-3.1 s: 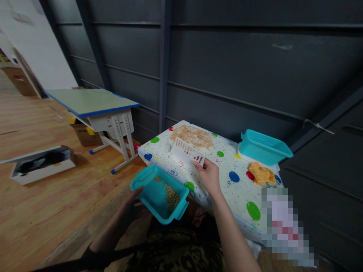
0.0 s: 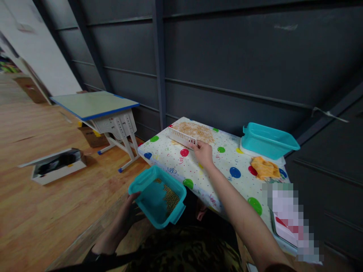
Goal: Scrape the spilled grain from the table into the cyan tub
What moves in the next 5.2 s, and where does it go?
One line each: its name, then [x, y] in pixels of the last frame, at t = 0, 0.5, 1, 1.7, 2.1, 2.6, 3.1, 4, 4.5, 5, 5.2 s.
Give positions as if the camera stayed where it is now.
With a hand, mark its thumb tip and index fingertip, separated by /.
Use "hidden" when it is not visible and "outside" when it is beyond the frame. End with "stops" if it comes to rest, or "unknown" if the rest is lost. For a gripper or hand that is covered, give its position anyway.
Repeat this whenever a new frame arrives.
small cyan plastic tub: [157, 196] [153, 202] [147, 199] [154, 199] [155, 194] [156, 195] stops
white slotted plastic scraper: [183, 139] [181, 140] [185, 140] [184, 140] [181, 140] [178, 142] [178, 142] [175, 142] [174, 145] [177, 142] [174, 143]
left hand: [142, 192]/[143, 192] [136, 194]/[138, 194] [131, 199]/[134, 209] [135, 194]/[138, 199] [138, 191]/[139, 196] [139, 192]/[139, 200] [140, 192]/[139, 199] [141, 193]/[139, 200] [140, 193]/[137, 203] stops
right hand: [190, 144]/[190, 149] [190, 145]/[189, 149] [192, 145]/[194, 151] [192, 146]/[191, 149] [190, 147]/[188, 147] [187, 147]/[185, 148] [187, 148]/[185, 148] [184, 148]/[184, 154] stops

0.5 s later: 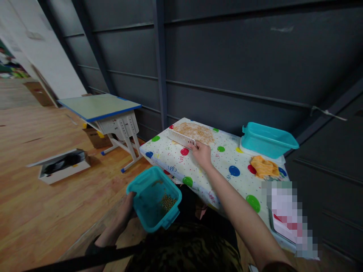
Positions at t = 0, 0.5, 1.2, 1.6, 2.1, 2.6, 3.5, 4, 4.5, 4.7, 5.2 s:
small cyan plastic tub: [154, 199] [148, 196] [155, 196] [156, 191] stops
white slotted plastic scraper: [181, 139] [185, 139] [185, 139] [182, 139] [178, 141] [178, 141] [175, 141] [174, 144] [177, 140] [174, 142] [174, 142]
left hand: [138, 191]/[140, 191] [133, 196]/[136, 205] [137, 190]/[139, 196] [140, 187]/[141, 192] [141, 188]/[141, 196] [142, 188]/[141, 196] [142, 189]/[141, 196] [141, 189]/[139, 199] stops
right hand: [190, 144]/[189, 148] [192, 144]/[194, 150] [192, 145]/[191, 148] [190, 146]/[188, 146] [187, 146]/[185, 146] [187, 146]/[185, 147] [184, 147]/[184, 152] stops

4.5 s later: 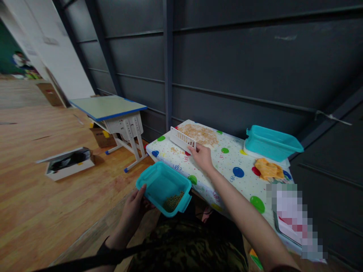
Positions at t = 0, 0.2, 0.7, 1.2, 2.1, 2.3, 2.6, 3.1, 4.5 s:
white slotted plastic scraper: [183, 141] [180, 142] [179, 142] [181, 143] [179, 144] [178, 145] [178, 145] [178, 146] [178, 164]
left hand: [148, 185]/[145, 195] [148, 185]/[145, 196] [149, 185]/[145, 196] [148, 185]/[145, 195] [146, 183]/[143, 193] [146, 181]/[143, 192] [146, 179]/[145, 189] [147, 180]/[147, 187] [147, 176]/[148, 183]
right hand: [189, 147]/[190, 153] [188, 148]/[190, 153] [187, 149]/[189, 154] [187, 149]/[188, 155] [186, 150]/[189, 157] [185, 151]/[190, 158] [185, 152]/[190, 159] [185, 152]/[188, 159] [190, 175]/[185, 172]

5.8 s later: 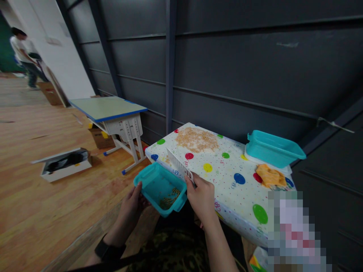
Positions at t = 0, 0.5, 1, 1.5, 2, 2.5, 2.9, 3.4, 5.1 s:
small cyan plastic tub: [161, 188] [162, 189] [162, 188] [161, 189] [161, 188] [161, 188] [160, 188] [160, 188] [162, 206]
white slotted plastic scraper: [180, 166] [182, 167] [182, 167] [180, 165] [183, 165] [184, 162] [175, 158] [186, 159] [201, 168]
left hand: [145, 181]/[144, 189] [144, 182]/[145, 188] [145, 183]/[144, 189] [145, 182]/[145, 186] [144, 182]/[144, 188] [143, 181]/[145, 187] [143, 181]/[143, 189] [142, 181]/[144, 188] [143, 195]/[144, 203]
right hand: [188, 177]/[184, 173] [190, 178]/[185, 175] [190, 177]/[186, 174] [187, 175]/[184, 173] [190, 173]/[187, 175] [190, 171]/[189, 174] [183, 166]/[182, 167] [195, 165]/[196, 164] [160, 193]/[158, 201]

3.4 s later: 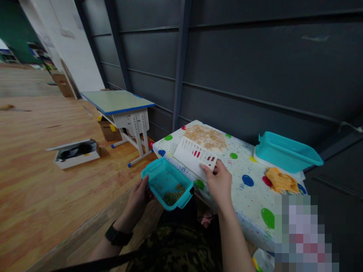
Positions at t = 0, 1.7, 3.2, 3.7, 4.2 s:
small cyan plastic tub: [167, 184] [169, 201] [170, 201] [169, 197] [167, 198]
white slotted plastic scraper: [194, 156] [208, 166] stops
left hand: [151, 175]/[151, 182] [151, 189]/[151, 196] [152, 188]/[153, 194] [152, 189]/[149, 197] [152, 189]/[148, 195]
right hand: [203, 164]/[205, 163] [166, 189]/[164, 195] [163, 191]/[162, 196] [197, 144]/[194, 145] [214, 136]/[212, 136]

